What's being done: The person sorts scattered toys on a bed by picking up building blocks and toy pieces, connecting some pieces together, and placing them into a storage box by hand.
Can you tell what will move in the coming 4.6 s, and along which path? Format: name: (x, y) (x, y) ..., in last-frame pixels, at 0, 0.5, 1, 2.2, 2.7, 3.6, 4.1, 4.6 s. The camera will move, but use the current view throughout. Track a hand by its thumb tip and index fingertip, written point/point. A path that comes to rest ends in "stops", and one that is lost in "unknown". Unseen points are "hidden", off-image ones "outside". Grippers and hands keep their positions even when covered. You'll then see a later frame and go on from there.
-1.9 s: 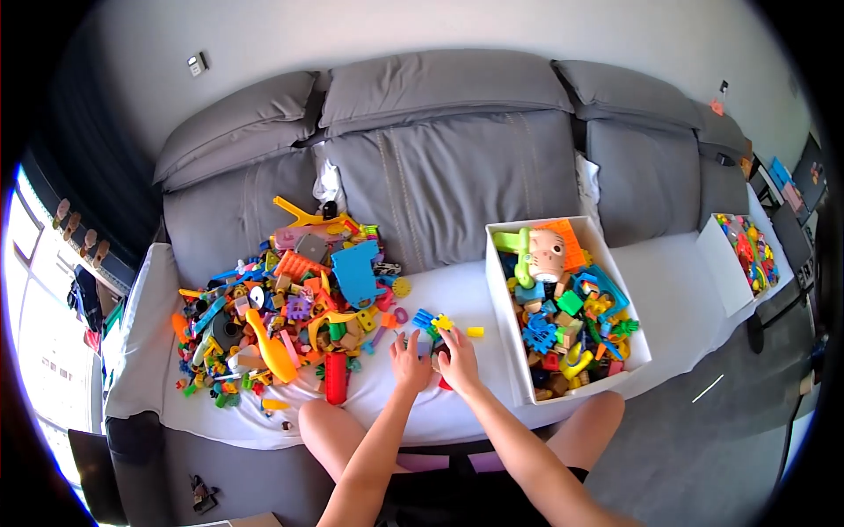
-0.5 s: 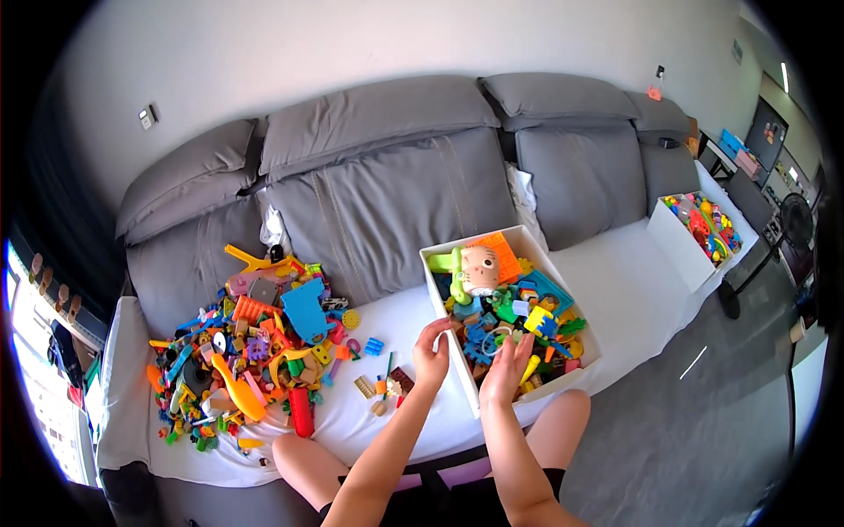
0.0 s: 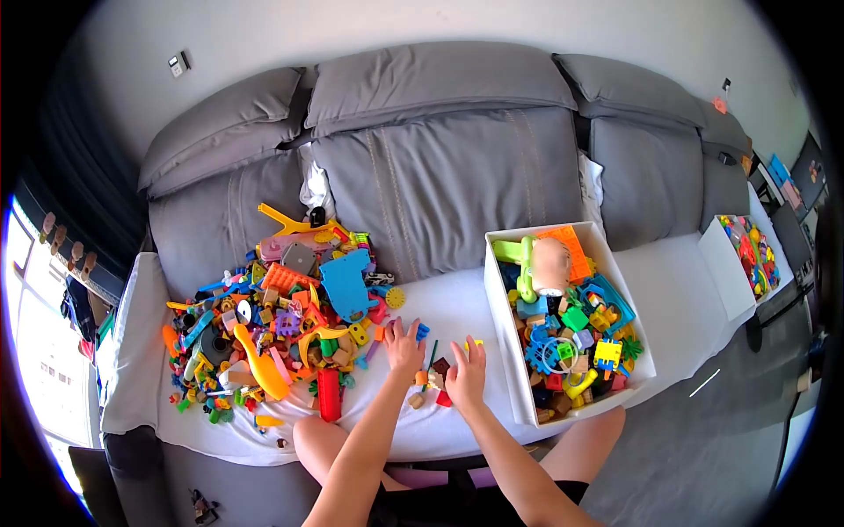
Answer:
small yellow block: (475, 344) (475, 354) (520, 346) (563, 314) stops
small blue building block: (422, 332) (417, 366) (417, 377) (389, 369) (563, 326) hidden hidden hidden
long dark brown plate: (443, 369) (443, 369) (443, 369) (460, 372) (571, 341) (565, 334) stops
left hand: (421, 341)/(417, 320) (410, 371)/(412, 356) (484, 328)/(482, 308) (398, 362)/(390, 352) (548, 325)/(542, 305) (416, 395)/(411, 377) (419, 364)/(420, 366) (490, 359)/(499, 350)
right hand: (457, 366)/(454, 344) (474, 357)/(474, 348) (518, 351)/(522, 337) (454, 377)/(461, 377) (560, 371)/(587, 356) (442, 376)/(451, 370) (469, 383)/(475, 371) (523, 403)/(544, 381)

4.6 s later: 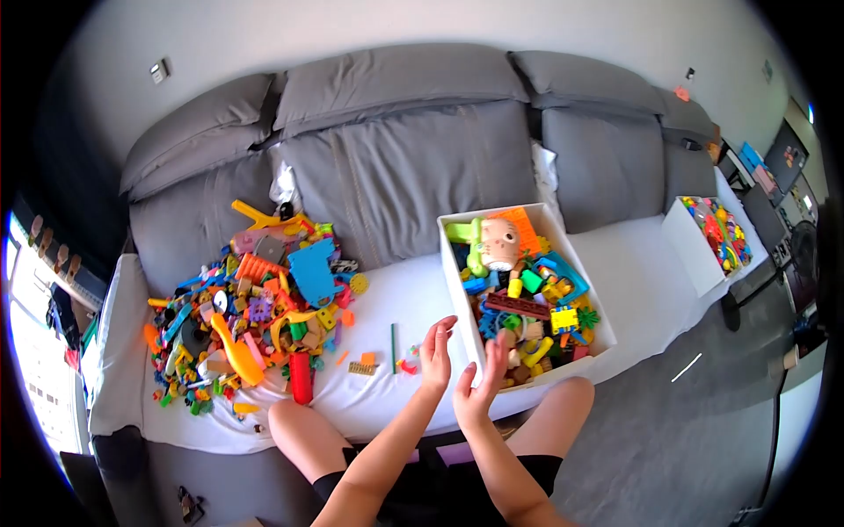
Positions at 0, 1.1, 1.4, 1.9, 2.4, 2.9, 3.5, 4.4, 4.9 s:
tan building plate: (361, 369) (456, 331) (528, 324) stops
purple stick: (336, 330) (336, 330) (336, 330) (336, 330) (361, 346) (490, 268) (546, 263) stops
black and white toy car: (346, 265) (346, 265) (346, 265) (346, 265) (346, 265) (346, 265) (346, 265) (370, 301) (424, 333)
pink toy figure: (344, 298) (344, 298) (344, 298) (344, 298) (344, 298) (344, 298) (344, 298) (349, 309) (357, 337)
large blue toy panel: (313, 271) (313, 271) (313, 271) (313, 271) (313, 271) (313, 271) (313, 271) (337, 284) (352, 291)
left hand: (443, 328)/(452, 320) (446, 301)/(455, 313) (448, 322)/(451, 316) (346, 346)/(329, 329) (363, 352)/(360, 352) (491, 275)/(493, 269) (358, 325)/(348, 306) (365, 327)/(352, 307) (362, 343)/(354, 335)
right hand: (474, 364)/(490, 340) (474, 352)/(478, 341) (483, 363)/(488, 344) (379, 363)/(390, 348) (391, 353)/(395, 351) (498, 325)/(516, 309) (371, 324)/(370, 305) (358, 304)/(361, 290) (416, 331)/(419, 332)

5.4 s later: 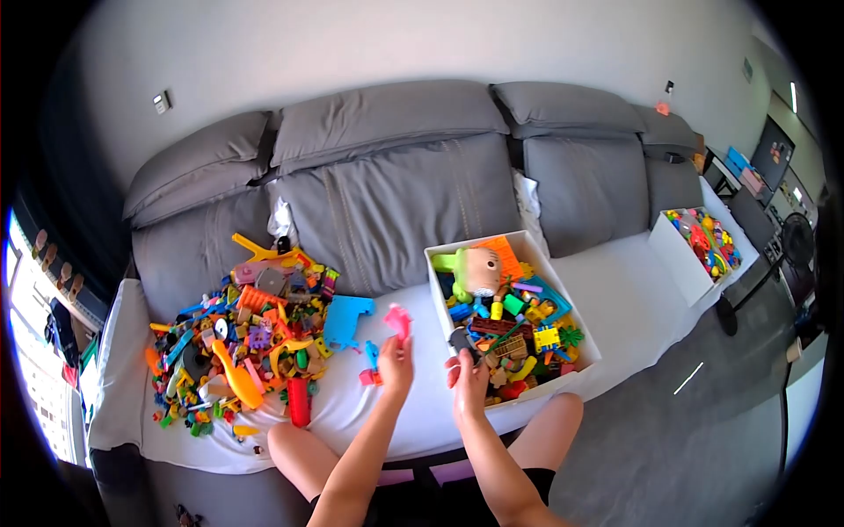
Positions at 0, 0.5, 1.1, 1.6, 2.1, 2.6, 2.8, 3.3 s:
small orange block: (368, 377) (368, 377) (378, 383) (450, 303) hidden hidden hidden hidden
black and white toy car: (462, 344) (507, 338) (507, 338) (507, 338) (507, 338) (507, 338) (507, 338) hidden
pink toy figure: (398, 323) (517, 252) (517, 252) (517, 252) hidden hidden hidden hidden
round yellow disc: (352, 313) (352, 313) (403, 386) (479, 326) (516, 310) (516, 310) (516, 310) hidden
small light blue toy: (372, 353) (372, 353) (372, 353) (372, 353) (372, 353) (384, 348) (405, 345) (554, 291)
large blue toy panel: (347, 320) (347, 320) (347, 320) (347, 320) (347, 320) (335, 311) (372, 311) (523, 258)
left hand: (409, 339)/(405, 342) (429, 344)/(434, 336) (385, 391)/(376, 379) (456, 312)/(448, 303) (369, 355)/(362, 341) (342, 337)/(332, 331) (369, 334)/(359, 331) (517, 289)/(495, 278)
right hand: (465, 349)/(458, 352) (458, 370)/(471, 351) (396, 390)/(405, 375) (465, 336)/(477, 323) (387, 369)/(389, 346) (388, 359)/(397, 346) (408, 364)/(422, 346) (548, 305)/(555, 298)

